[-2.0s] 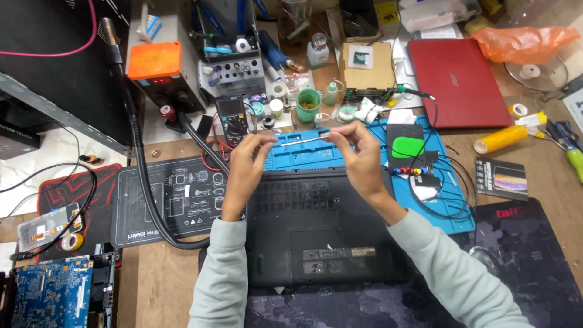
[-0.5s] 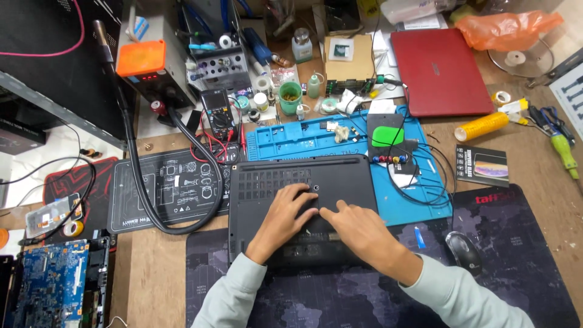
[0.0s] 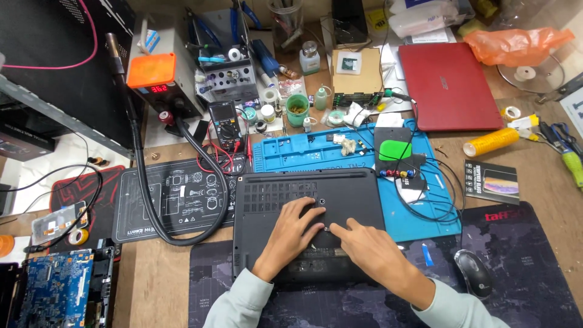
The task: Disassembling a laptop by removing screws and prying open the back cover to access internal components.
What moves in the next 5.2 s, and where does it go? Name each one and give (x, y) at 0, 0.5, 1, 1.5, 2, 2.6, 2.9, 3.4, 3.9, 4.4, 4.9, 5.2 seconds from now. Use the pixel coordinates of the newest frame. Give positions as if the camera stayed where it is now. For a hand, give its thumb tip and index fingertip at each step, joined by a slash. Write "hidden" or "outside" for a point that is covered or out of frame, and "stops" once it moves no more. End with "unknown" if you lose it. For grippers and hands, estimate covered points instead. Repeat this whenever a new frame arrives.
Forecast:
left hand: (322, 225)/(323, 210) (320, 225)/(323, 209) (322, 224)/(323, 210) (326, 229)/(322, 207) (326, 228)/(323, 207) (326, 228)/(322, 208) (326, 230)/(321, 208) (322, 232)/(314, 204) (320, 230)/(305, 209) (319, 231)/(305, 209) (319, 230)/(304, 209) (313, 229)/(297, 208)
right hand: (345, 240)/(341, 235) (336, 230)/(331, 233) (343, 238)/(334, 231) (334, 234)/(333, 231) (333, 234)/(333, 231) (333, 234)/(331, 231) (332, 236)/(328, 229) (334, 233)/(331, 226) (332, 233)/(330, 225) stops

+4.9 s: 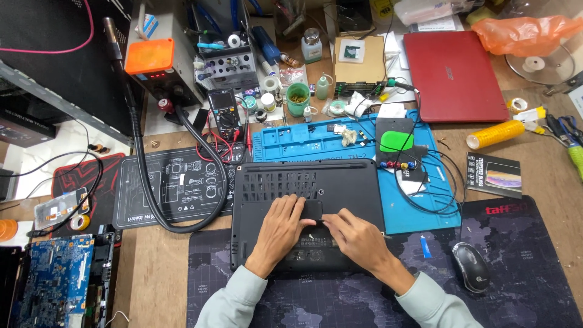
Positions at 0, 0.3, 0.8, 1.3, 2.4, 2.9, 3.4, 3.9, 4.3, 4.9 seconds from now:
thin silver metal tool: (322, 221) (320, 220) (319, 223) (333, 222) (419, 131) (417, 133) (415, 130) (426, 114) (497, 103) (451, 97)
black holder with colored knobs: (395, 144) (395, 144) (395, 144) (395, 144) (395, 144) (394, 143) (395, 142) (414, 136) (467, 120) (415, 125)
left hand: (316, 221)/(302, 199) (310, 220)/(295, 198) (308, 221)/(293, 196) (312, 222)/(299, 199) (375, 163)/(375, 153) (377, 164)/(378, 152) (377, 168)/(377, 153) (382, 172)/(384, 156) (380, 172)/(383, 158) (358, 162)/(377, 149)
right hand: (327, 225)/(324, 217) (326, 224)/(324, 216) (322, 224)/(321, 220) (340, 229)/(340, 226) (410, 134)/(414, 131) (407, 132)/(412, 132) (397, 128)/(405, 138) (416, 121)/(425, 134) (484, 104)/(487, 123) (433, 100)/(431, 110)

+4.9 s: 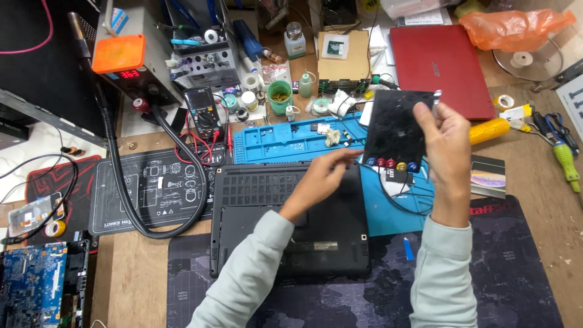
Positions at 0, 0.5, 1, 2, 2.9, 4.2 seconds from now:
thin silver metal tool: (436, 98) (344, 128) hidden hidden hidden hidden
black holder with colored knobs: (398, 129) (320, 161) (250, 180) (182, 181) (156, 180) (157, 164)
left hand: (343, 165)/(362, 152) (305, 182)/(305, 174) (239, 197)/(236, 189) (172, 196)/(175, 192) (149, 195)/(152, 192) (157, 190)/(155, 187)
right hand: (419, 102)/(417, 112) (325, 135)/(331, 145) (268, 186)/(274, 163) (197, 205)/(202, 195) (174, 199)/(174, 188) (170, 184)/(168, 172)

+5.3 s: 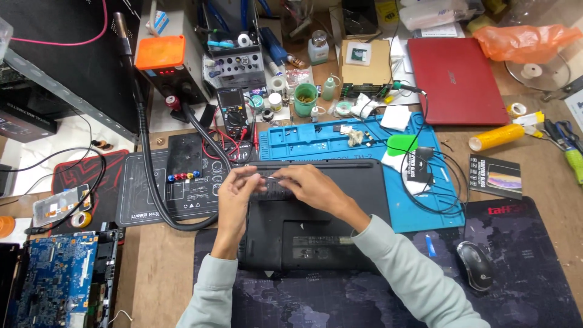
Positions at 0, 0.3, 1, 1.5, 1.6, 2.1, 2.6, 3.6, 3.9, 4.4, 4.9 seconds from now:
thin silver metal tool: (271, 178) (293, 182) (380, 187) (387, 179) (386, 176) (389, 167) (309, 197) (314, 181) (292, 160) (232, 89) hidden
left hand: (257, 176)/(255, 166) (271, 179)/(272, 177) (264, 196)/(259, 186) (269, 193)/(269, 190) (269, 193)/(270, 190) (249, 188)/(251, 181) (299, 196)/(304, 194) (284, 195)/(288, 192) (267, 174)/(271, 175) (237, 134)/(243, 134) (238, 131)/(245, 132)
right hand: (282, 181)/(273, 179) (299, 186)/(293, 183) (376, 195)/(386, 194) (371, 185)/(387, 186) (372, 181)/(386, 183) (393, 177)/(385, 173) (323, 202)/(314, 203) (346, 171)/(348, 165) (318, 151)/(324, 148) (232, 69)/(233, 71) (229, 63)/(231, 64)

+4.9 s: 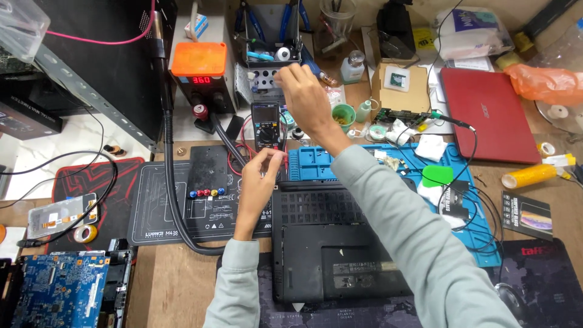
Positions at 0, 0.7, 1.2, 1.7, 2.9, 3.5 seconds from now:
black laptop cover panel: (309, 246) (309, 246) (309, 246) (315, 246) (323, 228) (396, 229)
left hand: (282, 154)/(288, 155) (304, 174)/(305, 169) (326, 221)/(327, 212) (325, 228)/(327, 218) (320, 223)/(318, 204) (409, 225)/(409, 205)
right hand: (277, 80)/(279, 81) (327, 209)/(319, 186) (352, 254)/(342, 231) (357, 255)/(348, 234) (372, 233)/(368, 209) (438, 240)/(439, 219)

